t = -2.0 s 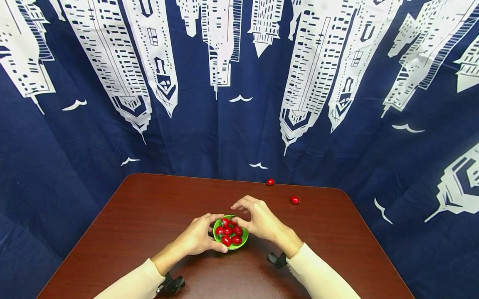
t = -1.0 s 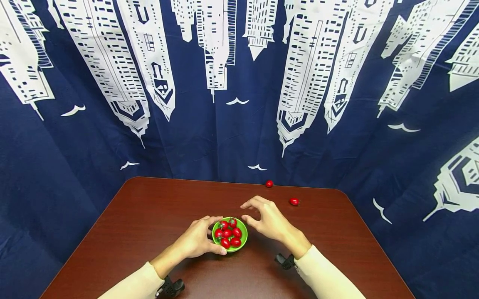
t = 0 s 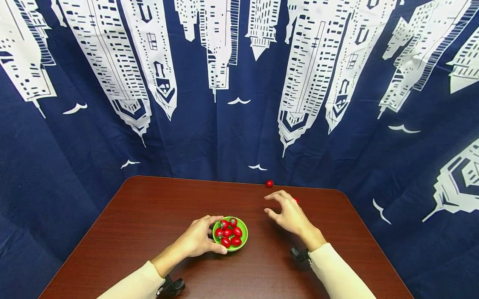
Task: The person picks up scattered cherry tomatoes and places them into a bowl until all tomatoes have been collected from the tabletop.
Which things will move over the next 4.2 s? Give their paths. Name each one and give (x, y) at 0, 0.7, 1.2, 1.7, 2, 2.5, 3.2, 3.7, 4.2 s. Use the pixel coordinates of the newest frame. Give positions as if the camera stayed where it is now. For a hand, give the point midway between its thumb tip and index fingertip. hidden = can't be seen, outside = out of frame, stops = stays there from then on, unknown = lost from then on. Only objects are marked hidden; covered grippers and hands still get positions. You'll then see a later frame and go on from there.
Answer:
red cherry tomato: (296, 201) (296, 201) (296, 201) (292, 205) (291, 207) (291, 207) (287, 207) (280, 207) (271, 208)
right hand: (270, 204) (291, 203) (294, 204) (294, 206) (294, 208) (294, 208) (290, 207) (283, 207) (274, 209)

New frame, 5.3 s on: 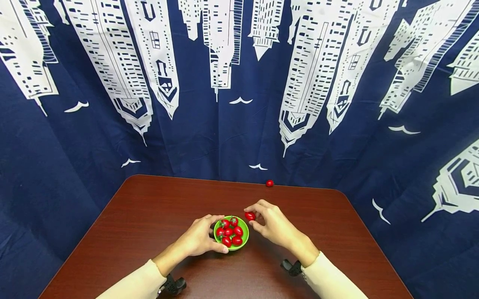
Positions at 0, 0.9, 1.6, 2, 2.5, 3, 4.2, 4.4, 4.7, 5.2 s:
red cherry tomato: (250, 216) (236, 223) (231, 233) stops
right hand: (253, 217) (238, 225) (237, 223) (237, 221) (242, 215) (251, 207) (271, 196) (272, 193) (271, 189) (270, 186)

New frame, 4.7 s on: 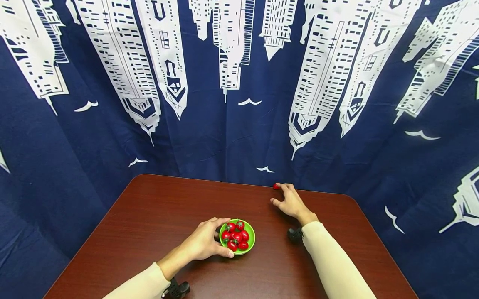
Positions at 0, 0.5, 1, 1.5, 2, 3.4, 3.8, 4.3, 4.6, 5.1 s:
red cherry tomato: (277, 186) (277, 186) (277, 186) (272, 186) (272, 193) (275, 201) (274, 203) (270, 207) (268, 209) (264, 213)
right hand: (279, 192) (277, 189) (276, 190) (275, 190) (273, 194) (277, 201) (277, 204) (273, 208) (271, 209) (265, 214)

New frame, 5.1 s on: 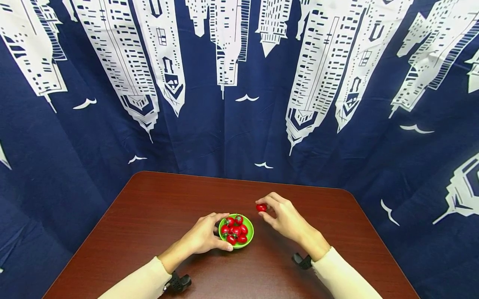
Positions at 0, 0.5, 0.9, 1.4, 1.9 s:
red cherry tomato: (261, 208) (254, 218) (247, 224) (243, 229) (242, 231)
right hand: (263, 209) (255, 219) (249, 226) (245, 232) (243, 234)

